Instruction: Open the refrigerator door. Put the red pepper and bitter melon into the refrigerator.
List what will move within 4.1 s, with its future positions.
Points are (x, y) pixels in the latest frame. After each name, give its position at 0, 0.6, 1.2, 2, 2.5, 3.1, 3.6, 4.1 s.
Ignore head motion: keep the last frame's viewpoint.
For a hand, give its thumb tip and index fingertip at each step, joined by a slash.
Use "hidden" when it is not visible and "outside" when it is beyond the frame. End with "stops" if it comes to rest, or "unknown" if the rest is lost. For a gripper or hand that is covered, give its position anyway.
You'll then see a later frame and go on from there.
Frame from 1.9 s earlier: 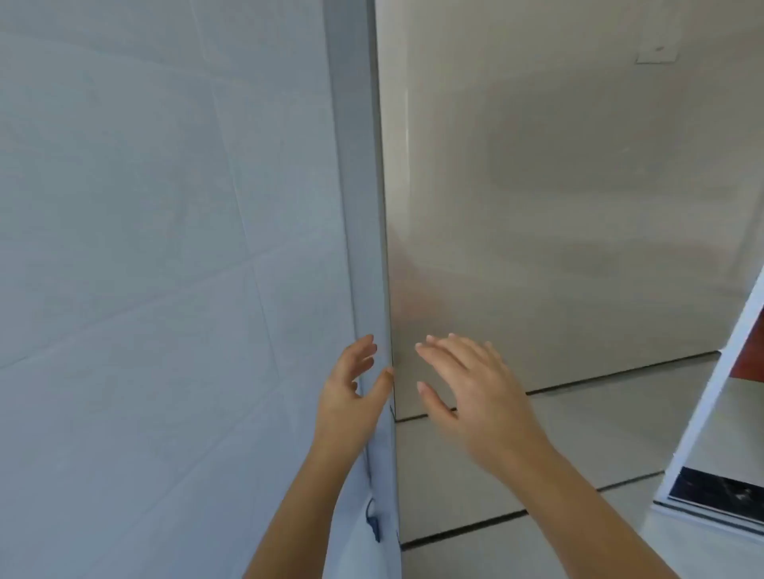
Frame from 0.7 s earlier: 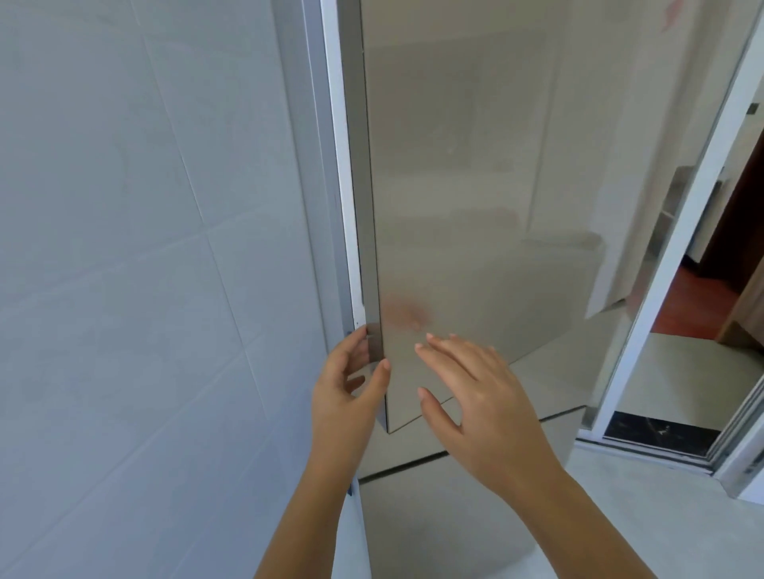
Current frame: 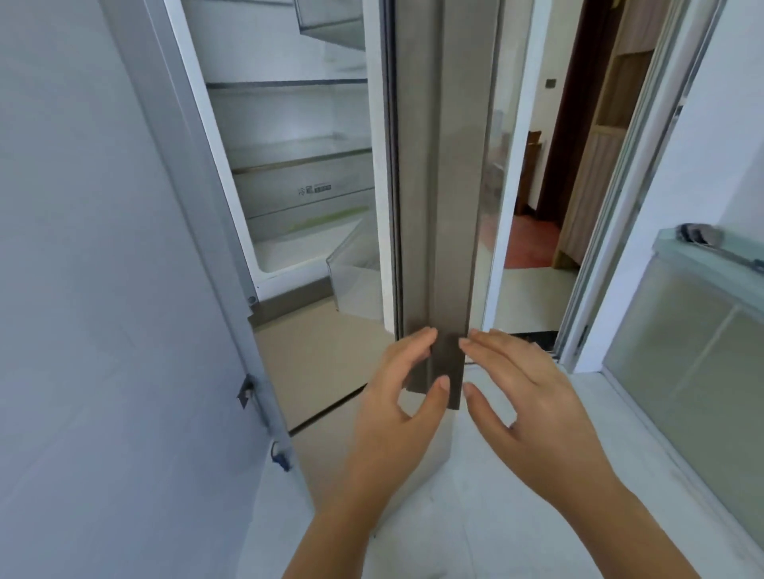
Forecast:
beige upper refrigerator door: (430, 185) (569, 176) (586, 168) (649, 121) (637, 103) (636, 112) (763, 162) hidden
left hand: (446, 377)/(441, 329) (436, 380)/(434, 340) (428, 370)/(422, 331) (626, 280)/(617, 256) (675, 259)/(681, 229) (731, 237)/(733, 221) outside unknown
right hand: (467, 383)/(460, 340) (483, 372)/(474, 336) (456, 333)/(471, 270) (670, 287)/(679, 249) (722, 247)/(730, 223) (762, 240)/outside outside unknown

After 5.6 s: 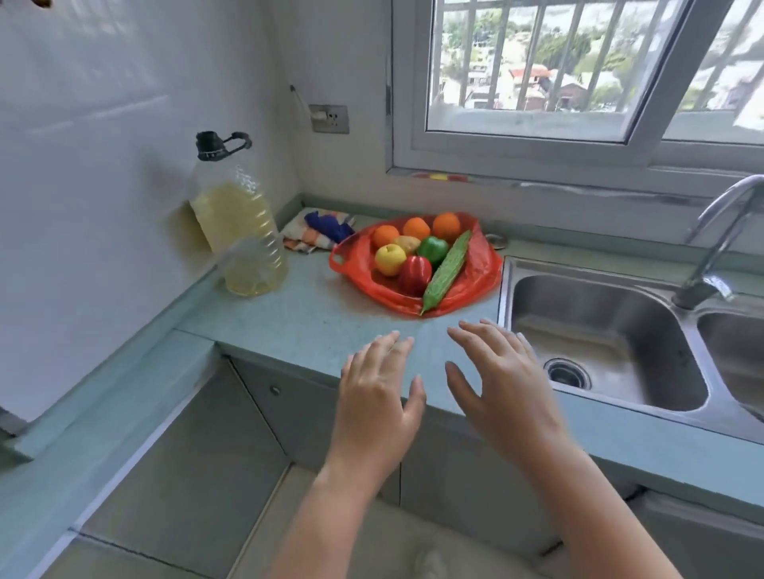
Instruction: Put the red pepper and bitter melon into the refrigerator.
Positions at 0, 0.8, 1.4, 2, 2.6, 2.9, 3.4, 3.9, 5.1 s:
red bell pepper: (414, 275) (414, 275) (414, 275) (419, 270) (421, 241) (441, 228) (517, 273) outside hidden
green bitter melon: (446, 271) (446, 271) (446, 271) (447, 270) (453, 252) (480, 251) (566, 323) outside hidden
left hand: (417, 375)/(407, 339) (422, 258)/(421, 249) (421, 289)/(425, 264) (415, 290)/(424, 258) (426, 256)/(426, 227) (446, 240)/(446, 215) (511, 297)/(535, 260) outside unknown
right hand: (451, 359)/(452, 333) (445, 262)/(450, 254) (436, 269)/(446, 259) (433, 271)/(450, 256) (445, 252)/(456, 235) (469, 249)/(484, 230) (550, 315)/(586, 295) outside unknown

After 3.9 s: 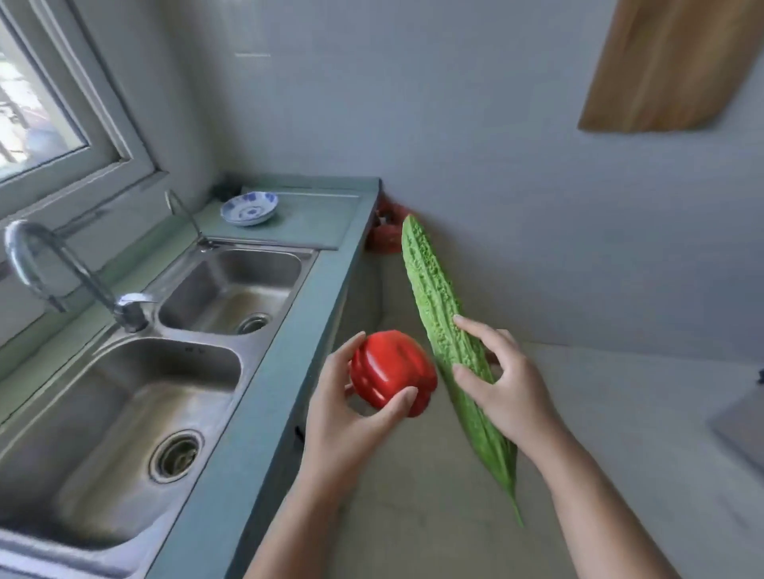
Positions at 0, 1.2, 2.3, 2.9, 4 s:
red bell pepper: (393, 372) outside outside outside outside
green bitter melon: (457, 352) outside outside outside outside
left hand: (416, 399)/(376, 334) outside outside outside outside
right hand: (452, 368)/(450, 317) outside outside outside outside

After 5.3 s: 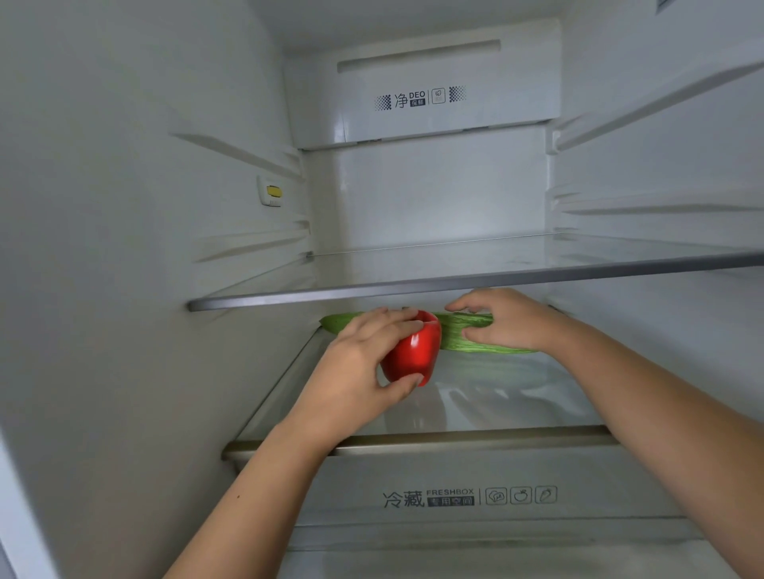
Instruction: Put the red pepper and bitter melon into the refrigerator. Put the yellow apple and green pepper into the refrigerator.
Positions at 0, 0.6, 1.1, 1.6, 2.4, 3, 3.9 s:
green bitter melon: (454, 331) (471, 338) (471, 338) (471, 338) hidden hidden hidden
left hand: (422, 379)/(422, 322) (407, 434)/(411, 387) outside unknown
right hand: (460, 330)/(441, 305) (466, 379)/(461, 337) outside unknown

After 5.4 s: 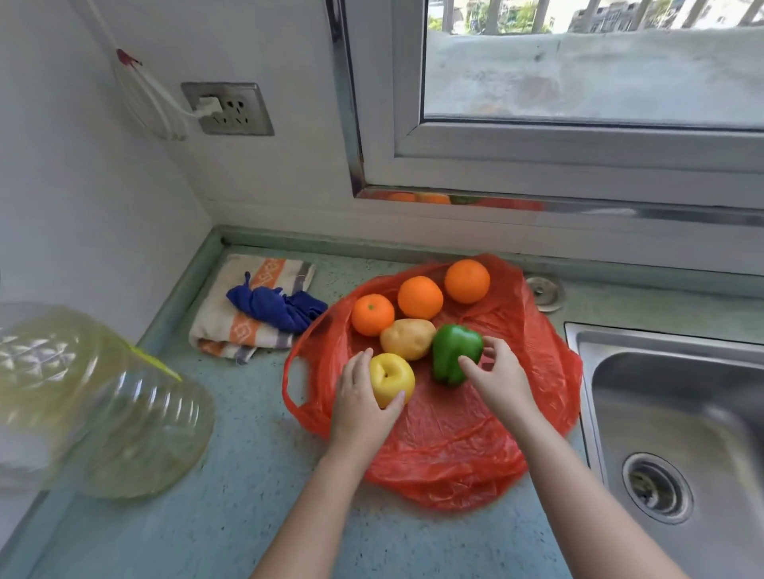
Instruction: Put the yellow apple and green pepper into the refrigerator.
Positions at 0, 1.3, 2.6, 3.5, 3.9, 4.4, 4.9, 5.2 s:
yellow apple: (389, 380) (387, 396) outside hidden hidden hidden hidden hidden
green bell pepper: (456, 353) (456, 372) outside hidden hidden hidden hidden hidden
left hand: (403, 386)/(369, 343) (409, 411)/(368, 366) outside/(684, 551) unknown
right hand: (460, 357)/(480, 336) (438, 372)/(471, 352) outside unknown

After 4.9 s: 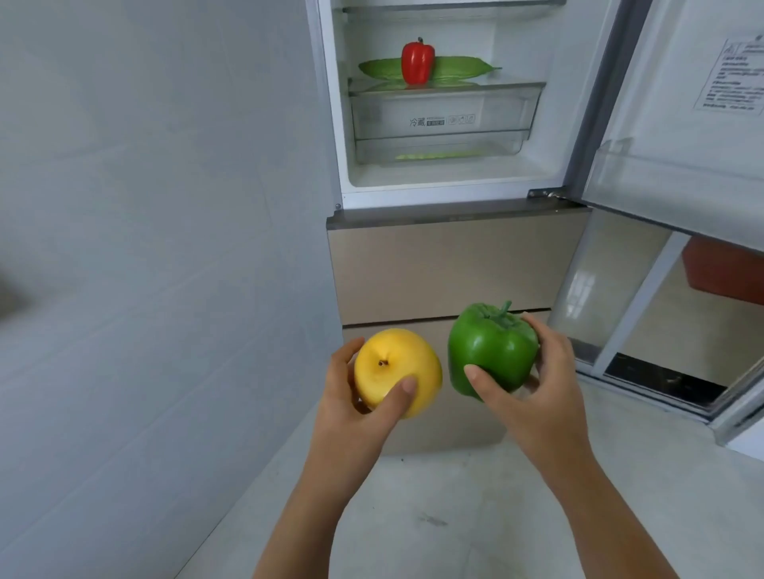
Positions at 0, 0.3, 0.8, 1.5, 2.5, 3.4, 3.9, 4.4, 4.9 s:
yellow apple: (398, 372) (439, 276) (441, 164) (410, 14) outside stops
green bell pepper: (492, 350) (519, 257) (515, 151) (467, 61) (454, 56) (456, 56) (460, 47) (460, 47) hidden
left hand: (411, 390)/(375, 336) (468, 265)/(435, 242) (475, 143)/(446, 121) outside outside outside outside (413, 55)/(398, 33) (363, 152)/(350, 139)
right hand: (463, 374)/(513, 315) (496, 274)/(537, 228) (499, 163)/(529, 125) (455, 68)/(477, 34) (445, 65)/(461, 31) (444, 63)/(463, 24) (456, 48)/(477, 18) (431, 72)/(430, 58) (379, 146)/(368, 142)

